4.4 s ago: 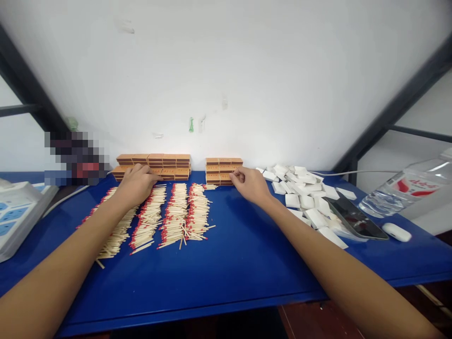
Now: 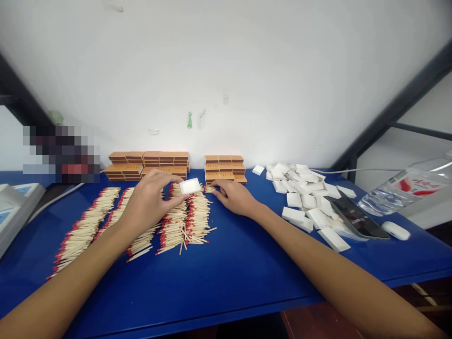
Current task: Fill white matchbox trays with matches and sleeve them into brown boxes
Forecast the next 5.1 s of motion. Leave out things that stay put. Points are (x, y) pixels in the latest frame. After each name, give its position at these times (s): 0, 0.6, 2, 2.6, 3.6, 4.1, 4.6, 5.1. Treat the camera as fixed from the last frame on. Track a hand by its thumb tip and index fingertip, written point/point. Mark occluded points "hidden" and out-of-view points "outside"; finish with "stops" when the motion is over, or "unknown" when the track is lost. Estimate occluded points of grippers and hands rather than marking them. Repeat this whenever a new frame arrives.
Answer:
white matchbox tray: (190, 186) (191, 187) (192, 189) (196, 194) (198, 197) (203, 200) (200, 197) (200, 198)
small bunch of red-tipped matches: (208, 189) (208, 190) (219, 193) (221, 193) (220, 194) (204, 203) (200, 201) (200, 202)
left hand: (186, 192)/(183, 183) (187, 192)/(183, 183) (188, 195)/(185, 186) (193, 201)/(190, 190) (197, 206)/(193, 192) (203, 209)/(202, 191) (199, 206)/(196, 189) (199, 205)/(195, 189)
right hand: (214, 191)/(211, 188) (210, 192)/(212, 191) (221, 190)/(222, 193) (230, 195)/(233, 198) (223, 193)/(226, 197) (210, 201)/(211, 203) (228, 193)/(230, 195) (231, 196)/(232, 197)

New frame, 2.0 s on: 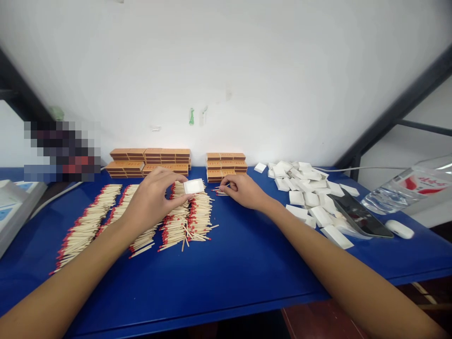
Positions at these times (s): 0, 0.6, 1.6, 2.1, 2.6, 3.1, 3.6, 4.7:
white matchbox tray: (194, 186) (198, 191) (200, 194) (206, 197) (202, 194) (202, 195) (202, 194) (204, 199)
small bunch of red-tipped matches: (221, 191) (223, 191) (222, 192) (206, 200) (202, 198) (202, 199) (201, 199) hidden
few red-tipped matches: hidden hidden hidden hidden (222, 192) (224, 192) (223, 195) (205, 203)
left hand: (191, 192)/(187, 184) (195, 198)/(192, 187) (199, 203)/(195, 190) (205, 206)/(204, 188) (202, 203)/(199, 187) (201, 202)/(197, 186) (201, 203)/(197, 186) (203, 207)/(201, 189)
right hand: (223, 187)/(224, 191) (232, 193)/(235, 196) (225, 191)/(228, 194) (213, 199)/(214, 201) (230, 190)/(232, 193) (233, 193)/(234, 195) (231, 195)/(232, 199) (214, 201)/(213, 203)

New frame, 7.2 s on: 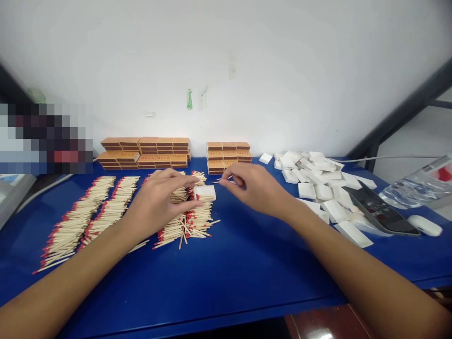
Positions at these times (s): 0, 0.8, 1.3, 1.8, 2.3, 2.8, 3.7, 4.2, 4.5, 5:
few red-tipped matches: hidden (223, 184) (225, 187) (208, 195) (204, 196) hidden hidden hidden hidden hidden
right hand: (225, 182)/(226, 185) (234, 185)/(232, 186) (233, 184)/(233, 189) (218, 193)/(218, 196) (238, 182)/(239, 182) (235, 181)/(237, 184) (227, 180)/(225, 179) (233, 181)/(235, 182) (233, 190)/(238, 192) (221, 184)/(224, 185)

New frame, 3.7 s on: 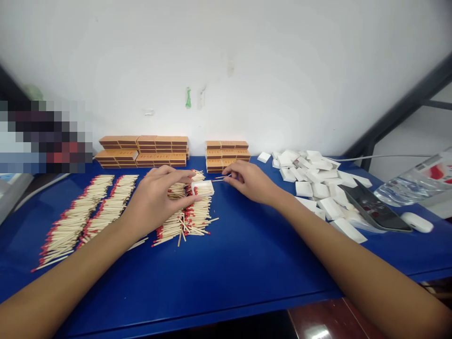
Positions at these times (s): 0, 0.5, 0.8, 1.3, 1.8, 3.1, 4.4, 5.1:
white matchbox tray: (203, 188) (202, 188) (202, 188) (201, 188) (201, 190) (193, 175) (197, 185) (204, 192)
red-tipped match: (222, 177) (231, 188) (232, 187) (219, 182) (220, 184) (223, 180) (220, 184) (206, 191)
left hand: (200, 197)/(196, 176) (200, 195)/(196, 176) (200, 195)/(195, 175) (200, 195)/(195, 176) (199, 195)/(196, 177) (192, 183)/(185, 167) (196, 192)/(190, 174) (203, 199)/(201, 174)
right hand: (226, 179)/(224, 177) (232, 179)/(234, 180) (232, 188)/(237, 190) (220, 182)/(223, 183) (225, 181)/(226, 183) (229, 179)/(230, 182) (227, 180)/(229, 184) (213, 191)/(216, 192)

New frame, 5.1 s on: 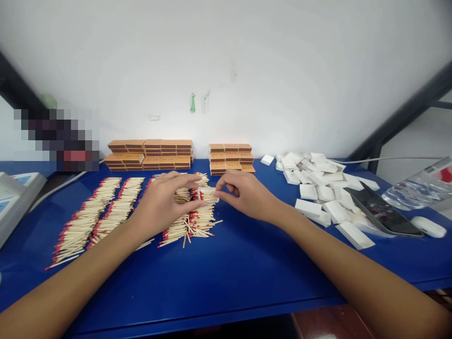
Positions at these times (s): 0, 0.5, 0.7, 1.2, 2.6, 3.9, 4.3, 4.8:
white matchbox tray: (208, 194) (207, 196) (208, 194) (197, 177) (199, 179) (199, 181) (200, 181) (205, 188)
few red-tipped matches: hidden hidden hidden hidden (207, 247) (202, 251) (199, 251) (208, 199)
left hand: (207, 201)/(205, 177) (208, 203)/(205, 180) (208, 204)/(206, 179) (197, 185)/(188, 171) (197, 188)/(190, 171) (199, 188)/(191, 171) (198, 189)/(191, 171) (203, 196)/(197, 175)
right hand: (216, 193)/(220, 195) (214, 197)/(219, 199) (213, 197)/(218, 200) (217, 196)/(221, 199) (213, 237)/(219, 237) (212, 251)/(218, 250) (208, 252)/(212, 252) (214, 202)/(220, 205)

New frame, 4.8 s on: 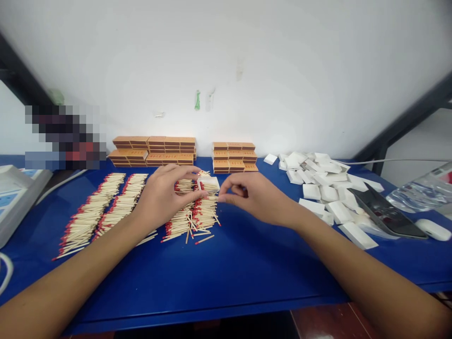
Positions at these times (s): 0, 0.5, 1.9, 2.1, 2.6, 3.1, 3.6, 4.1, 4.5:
white matchbox tray: (209, 186) (215, 192) (209, 185) (205, 179) (207, 181) (210, 191) (214, 193) stops
few red-tipped matches: (212, 196) (214, 193) (209, 187) hidden hidden hidden hidden hidden hidden
few red-tipped matches: (205, 239) (205, 239) (205, 239) (205, 239) (204, 242) (211, 202) (214, 192) (215, 195) (215, 196)
left hand: (207, 193)/(202, 173) (212, 201)/(210, 178) (205, 192)/(200, 172) (203, 187)/(197, 170) (206, 188)/(198, 171) (208, 198)/(203, 182) (212, 200)/(207, 183) stops
right hand: (218, 199)/(223, 203) (222, 191)/(223, 194) (225, 221)/(231, 221) (214, 230)/(221, 231) (203, 250)/(212, 243) (216, 205)/(220, 207) (221, 191)/(222, 194) stops

